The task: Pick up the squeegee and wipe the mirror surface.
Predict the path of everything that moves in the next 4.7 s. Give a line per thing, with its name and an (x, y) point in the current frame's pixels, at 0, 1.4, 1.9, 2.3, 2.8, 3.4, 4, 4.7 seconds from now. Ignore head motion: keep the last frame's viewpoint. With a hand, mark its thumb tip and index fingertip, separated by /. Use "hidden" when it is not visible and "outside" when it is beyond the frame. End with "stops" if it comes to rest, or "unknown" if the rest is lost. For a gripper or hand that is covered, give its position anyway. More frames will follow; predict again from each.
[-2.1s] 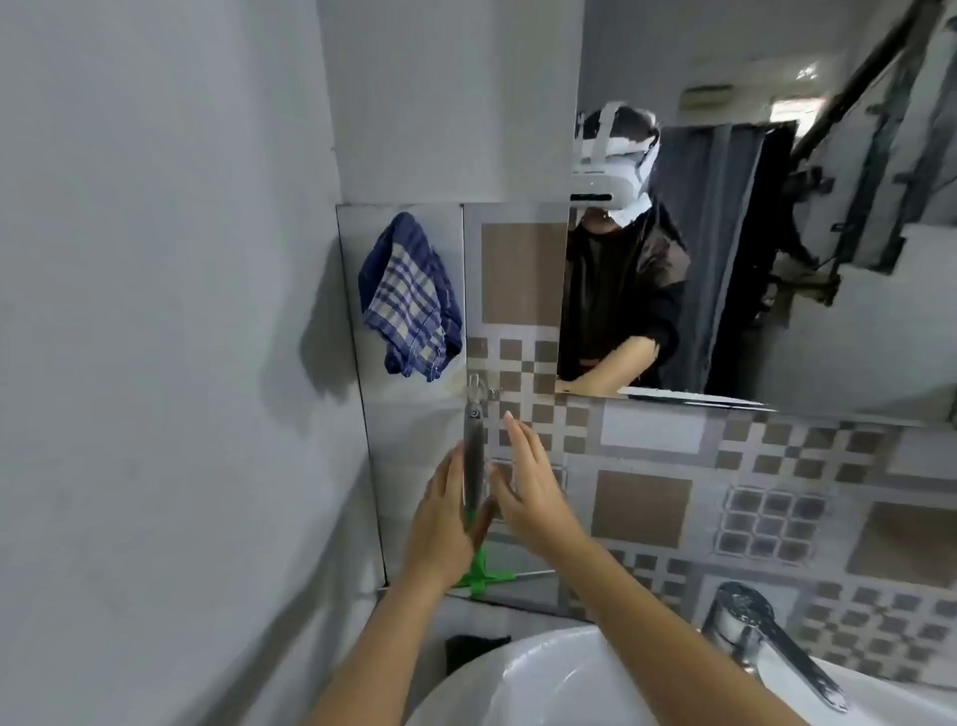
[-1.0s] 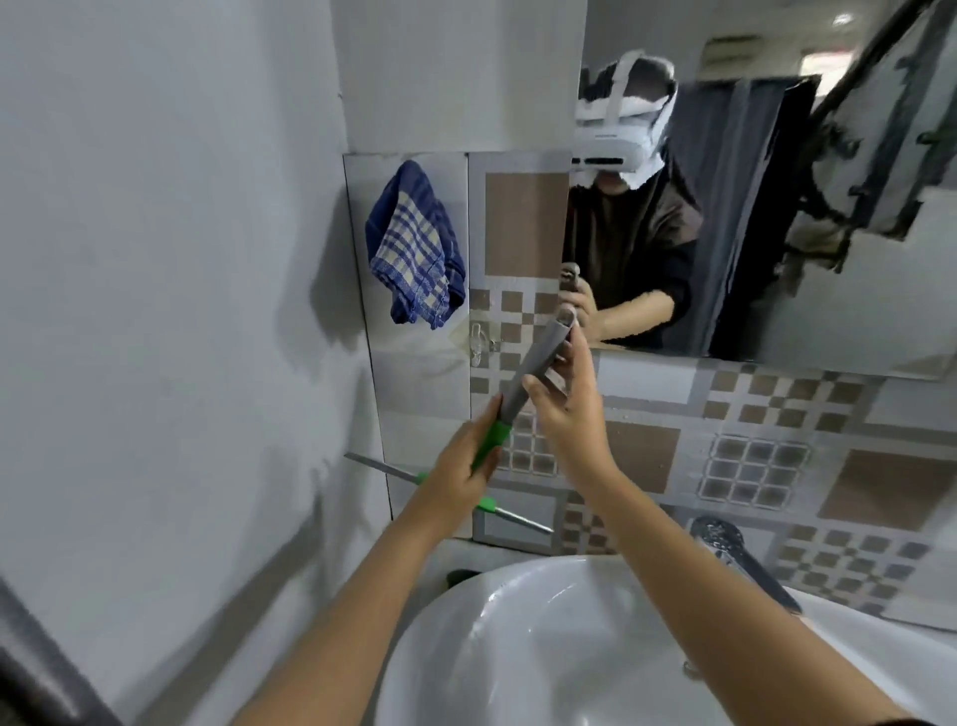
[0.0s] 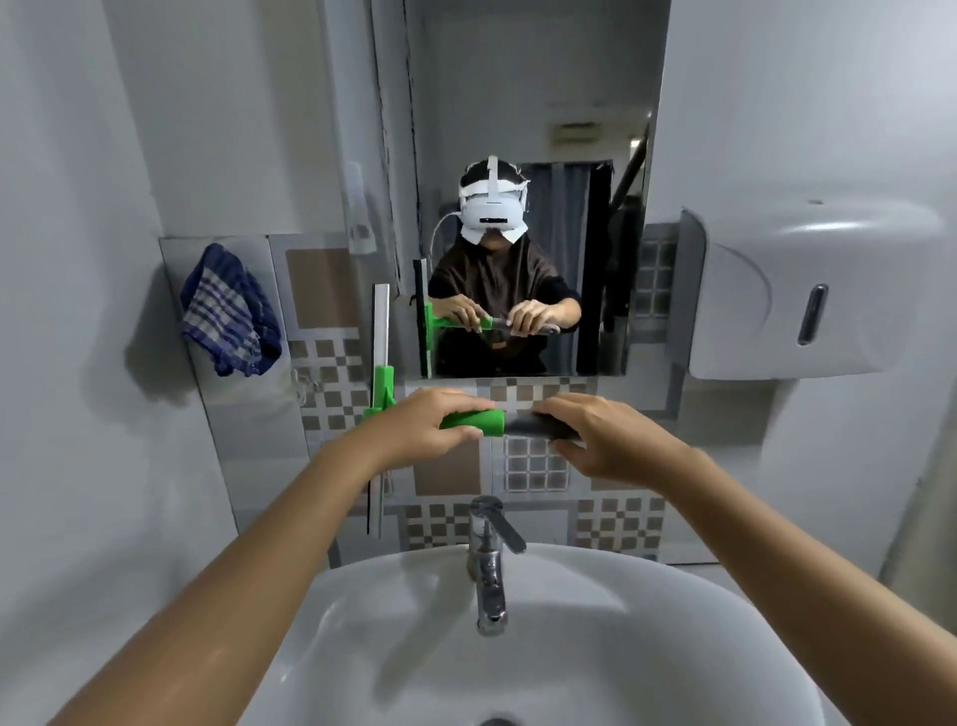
green and grey squeegee: (471, 422) outside outside outside outside outside outside (526, 47)
left hand: (482, 425)/(500, 396) (413, 217)/(368, 183) (413, 219)/(368, 183) (413, 223)/(368, 181) (413, 221)/(369, 187) (411, 214)/(366, 181) (412, 222)/(369, 184) (399, 222)/(353, 180)
right hand: (550, 436)/(529, 411) outside outside outside outside outside (583, 30)/outside (547, 119)/(547, 102)

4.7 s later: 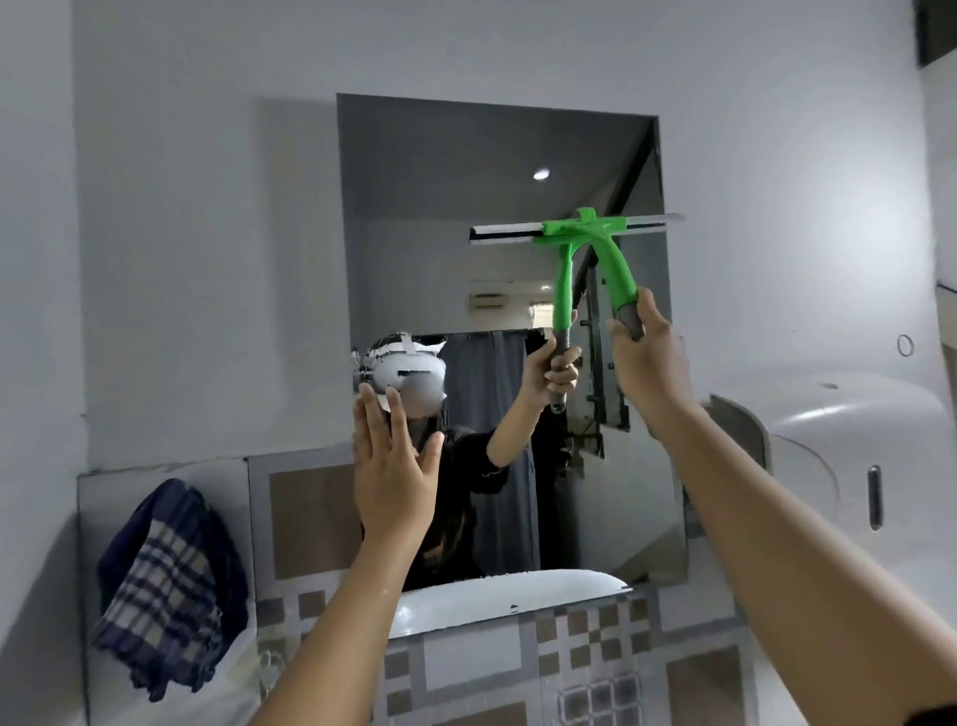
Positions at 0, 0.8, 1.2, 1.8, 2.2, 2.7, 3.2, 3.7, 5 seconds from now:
green and grey squeegee: (615, 269) (552, 313) (502, 333) (491, 359) (519, 351) (570, 356) (597, 366) (666, 404) (551, 481)
left hand: (435, 431)/(383, 386) (448, 443)/(399, 389) (447, 440)/(396, 388) (453, 454)/(403, 411) (460, 484)/(409, 441) (458, 478)/(404, 438) (465, 486)/(409, 442) (459, 487)/(405, 440) (447, 541)/(417, 480)
right hand: (613, 327)/(611, 311) (527, 365)/(571, 329) (480, 392)/(524, 347) (518, 421)/(529, 363) (565, 396)/(556, 339) (619, 398)/(601, 342) (649, 411)/(633, 357) (712, 466)/(706, 400) (517, 537)/(572, 497)

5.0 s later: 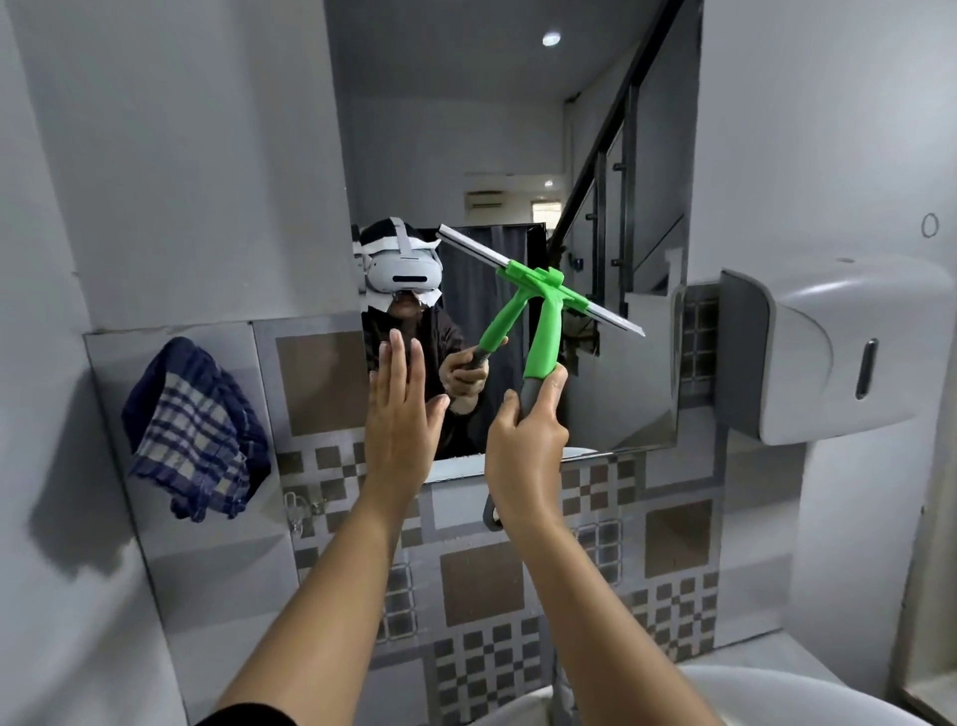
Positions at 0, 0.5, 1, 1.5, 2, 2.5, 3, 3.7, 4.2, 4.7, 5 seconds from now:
green and grey squeegee: (546, 338) (497, 336) (490, 348) (512, 348) (548, 340) (596, 325) (641, 376) (574, 449) (478, 491) (482, 490) (525, 477)
left hand: (443, 404)/(411, 348) (431, 417)/(409, 365) (440, 435)/(411, 385) (451, 461)/(410, 418) (440, 458)/(413, 422) (424, 239)/(390, 194) (428, 238)/(393, 188) (434, 293)/(414, 234) (425, 319)/(413, 258) (428, 337)/(411, 281) (434, 345)/(413, 291)
right hand: (513, 389)/(565, 354) (466, 393)/(516, 353) (500, 422)/(530, 367) (551, 416)/(554, 360) (611, 387)/(593, 338) (670, 358)/(645, 316) (665, 453)/(676, 391) (547, 506)/(590, 467) (472, 568)/(515, 513) (507, 577)/(513, 502) (575, 543)/(572, 472)

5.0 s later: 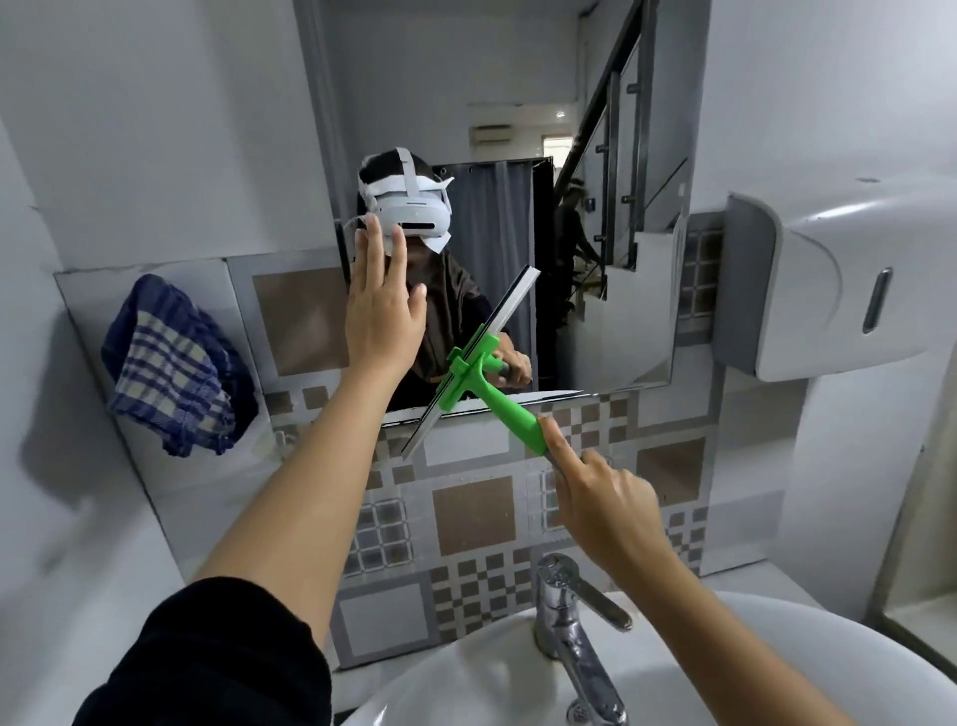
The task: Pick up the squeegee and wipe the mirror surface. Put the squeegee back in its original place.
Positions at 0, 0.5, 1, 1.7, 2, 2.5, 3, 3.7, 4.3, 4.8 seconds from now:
green and grey squeegee: (510, 415) (603, 424) (617, 440) (598, 424) (561, 395) (445, 419) (323, 477) (306, 602) (313, 606) (326, 616)
left hand: (416, 283)/(391, 224) (433, 287)/(399, 232) (432, 286)/(395, 231) (487, 308)/(469, 261) (553, 398)/(556, 347) (437, 444)/(431, 390) (311, 525)/(284, 470) (311, 638)/(278, 581) (320, 632)/(286, 577) (98, 430)/(82, 400)
right hand: (558, 478)/(556, 410) (636, 488)/(648, 426) (641, 505)/(661, 452) (627, 502)/(649, 437) (610, 450)/(610, 379) (560, 343)/(555, 323) (328, 425)/(376, 371) (281, 571)/(304, 506) (290, 577)/(313, 519) (268, 434)/(262, 408)

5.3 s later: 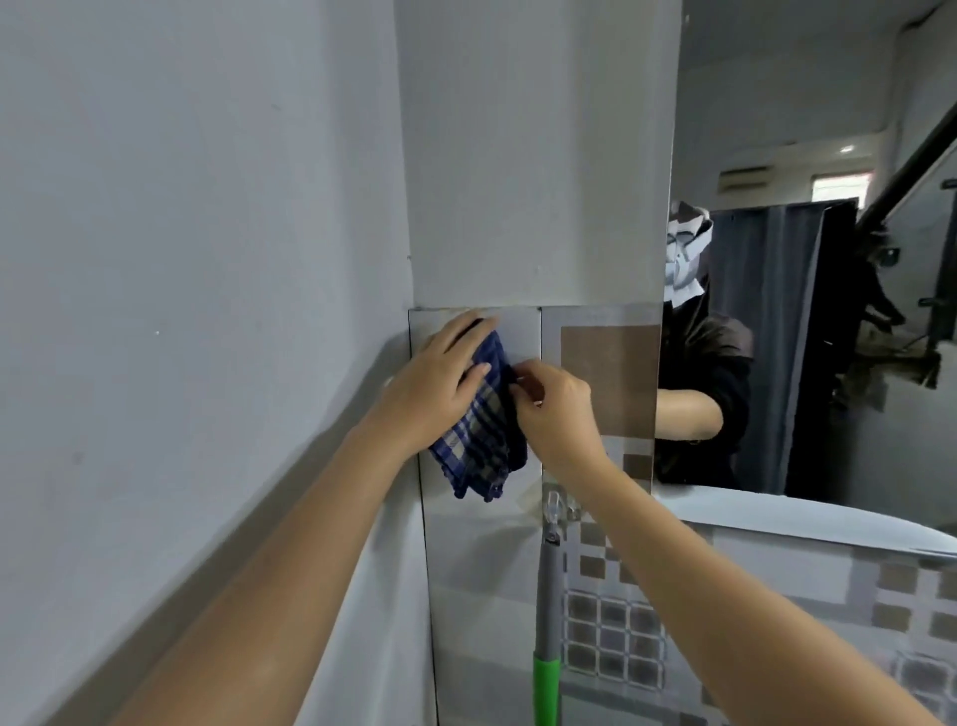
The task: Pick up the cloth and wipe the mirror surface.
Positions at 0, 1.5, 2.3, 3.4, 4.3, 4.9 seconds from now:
blue plaid cloth: (478, 412) (943, 597) outside outside outside outside
left hand: (487, 360)/(493, 312) outside outside outside (781, 33)/outside (763, 99)/(713, 31)
right hand: (521, 384)/(505, 377) outside outside outside outside outside

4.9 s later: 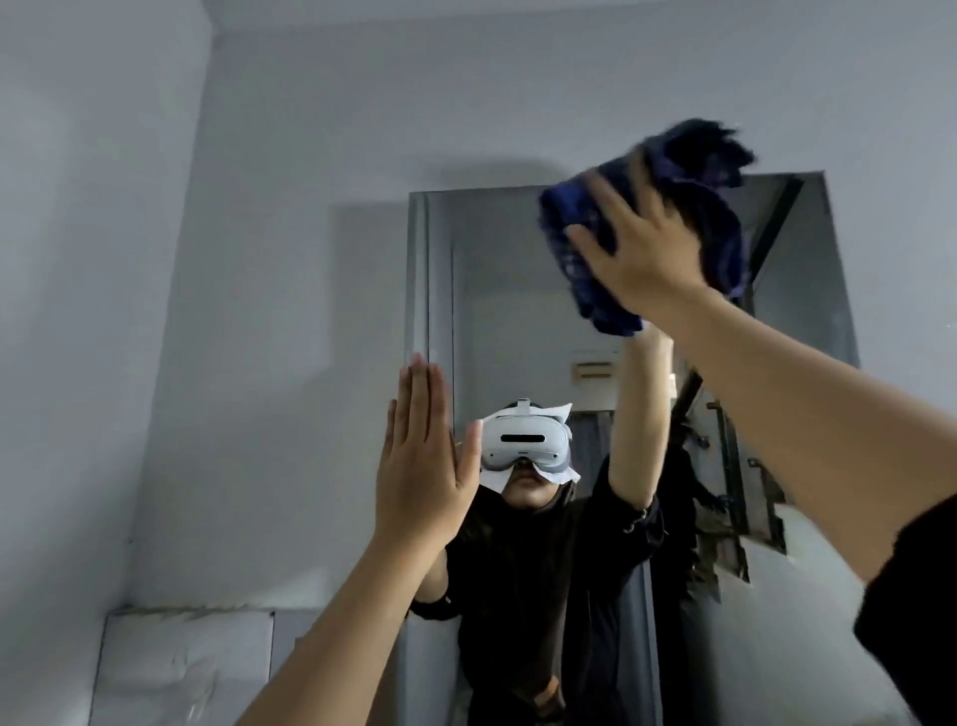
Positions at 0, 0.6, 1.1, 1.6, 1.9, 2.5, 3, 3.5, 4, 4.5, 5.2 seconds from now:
blue plaid cloth: (643, 225) (555, 322) (670, 377) (829, 463) (598, 470) (821, 513) (529, 599) (828, 668) outside outside outside
left hand: (473, 422)/(432, 364) (477, 554)/(438, 488) (475, 541)/(439, 486) (469, 325)/(452, 274) (468, 329)/(453, 270) (473, 372)/(458, 318) (486, 399)/(463, 338) (492, 429)/(468, 375) (493, 509)/(474, 441) (488, 562)/(468, 496) outside
right hand: (578, 225)/(593, 171) (466, 317)/(497, 261) (601, 407)/(589, 340) (725, 412)/(770, 355) (514, 435)/(551, 381) (719, 479)/(746, 416) (437, 608)/(455, 532) (718, 652)/(726, 572) outside/(426, 686) outside outside

